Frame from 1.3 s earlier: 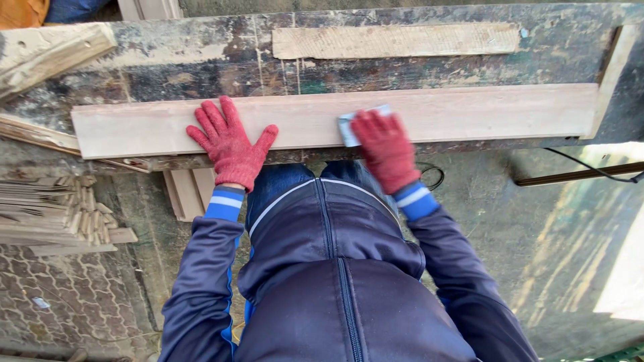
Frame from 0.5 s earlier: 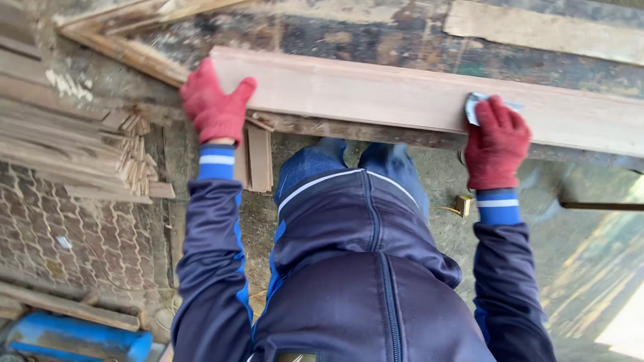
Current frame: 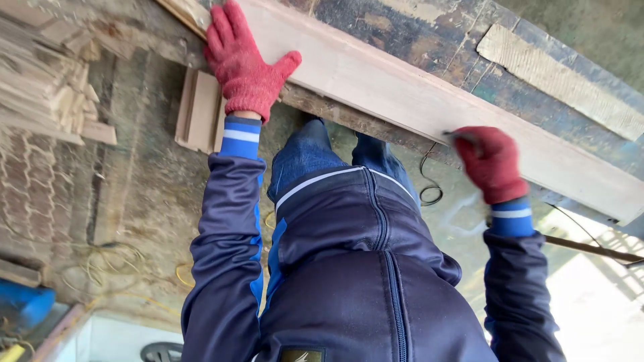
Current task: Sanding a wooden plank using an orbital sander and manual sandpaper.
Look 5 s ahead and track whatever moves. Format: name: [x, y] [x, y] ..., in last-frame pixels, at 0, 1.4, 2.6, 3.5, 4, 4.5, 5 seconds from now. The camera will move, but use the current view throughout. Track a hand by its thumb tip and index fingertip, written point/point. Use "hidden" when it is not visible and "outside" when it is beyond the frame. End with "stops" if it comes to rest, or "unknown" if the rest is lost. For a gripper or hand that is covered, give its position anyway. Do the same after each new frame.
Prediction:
long pale wooden plank: [402, 93] [459, 89] [440, 71] [433, 62] [440, 63] [523, 77] [530, 78]
folded blue-grey sandpaper: [459, 138] [465, 129] [491, 127] [599, 168] [561, 148] [583, 162] [612, 174]
left hand: [297, 54]/[229, 5] [452, 63]/[451, 20] [470, 48]/[462, 9] [460, 42]/[459, 3] [467, 38]/[478, 11] [592, 111]/[593, 90] [585, 114]/[589, 90]
right hand: [457, 140]/[459, 133] [472, 127]/[479, 125] [496, 126]/[503, 124] [593, 163]/[600, 161] [561, 144]/[572, 144] [581, 159]/[596, 161] [611, 168]/[621, 171]

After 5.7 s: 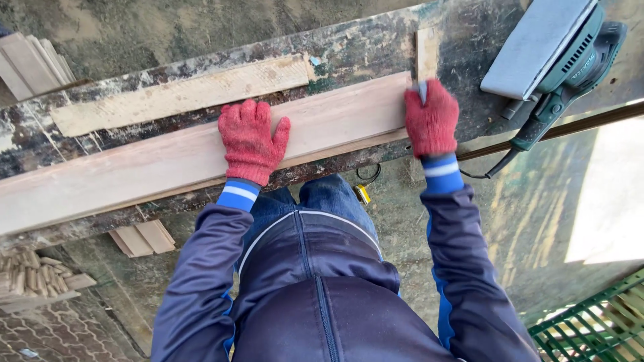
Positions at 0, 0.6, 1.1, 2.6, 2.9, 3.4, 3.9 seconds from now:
long pale wooden plank: [171, 163] [169, 165] [169, 163] [128, 164] [123, 170] [125, 170] [112, 151]
folded blue-grey sandpaper: [422, 93] [411, 86] [419, 105] [355, 144] [380, 145] [292, 157] [224, 154]
left hand: [288, 121]/[267, 109] [285, 122]/[263, 109] [289, 121]/[266, 106] [293, 117]/[272, 106] [293, 117]/[272, 105] [195, 127]/[196, 126] [46, 179]/[20, 173]
right hand: [407, 92]/[416, 96] [402, 86]/[407, 90] [406, 104]/[417, 110] [354, 143]/[357, 138] [375, 147]/[375, 139] [291, 161]/[291, 151] [226, 162]/[222, 153]

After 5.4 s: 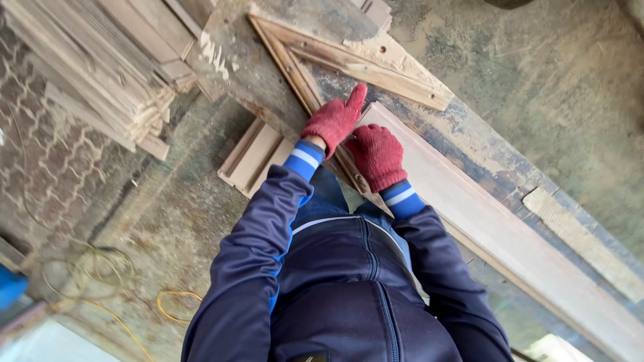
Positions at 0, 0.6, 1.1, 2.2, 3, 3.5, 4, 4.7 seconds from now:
long pale wooden plank: [503, 226] [537, 251] [539, 282] [489, 224] [430, 196] hidden hidden [464, 292]
folded blue-grey sandpaper: [354, 141] [522, 201] [446, 181] [572, 253] [643, 285] outside outside hidden
left hand: [364, 87]/[356, 122] [395, 135]/[390, 131] [405, 175]/[404, 160] [342, 121]/[338, 101] [347, 118]/[337, 76] unknown
right hand: [349, 144]/[357, 142] [502, 199]/[514, 196] [436, 177]/[434, 171] [519, 224]/[536, 218] [565, 255]/[602, 250] outside [621, 298]/[595, 284] [555, 325]/[540, 309]

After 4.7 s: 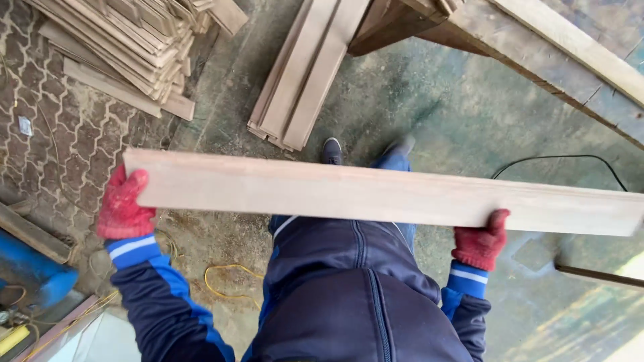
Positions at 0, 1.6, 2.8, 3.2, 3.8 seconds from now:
long pale wooden plank: [377, 195] [195, 76] [265, 20] [272, 9] [284, 22]
left hand: [140, 176]/[141, 155] [148, 178]/[150, 167] [241, 111]/[233, 124] [254, 119]/[244, 108] [255, 123]/[246, 108]
right hand: [503, 211]/[491, 200] [188, 64]/[213, 61] [288, 64]/[300, 50] [246, 36]/[245, 22] [253, 30]/[252, 11]

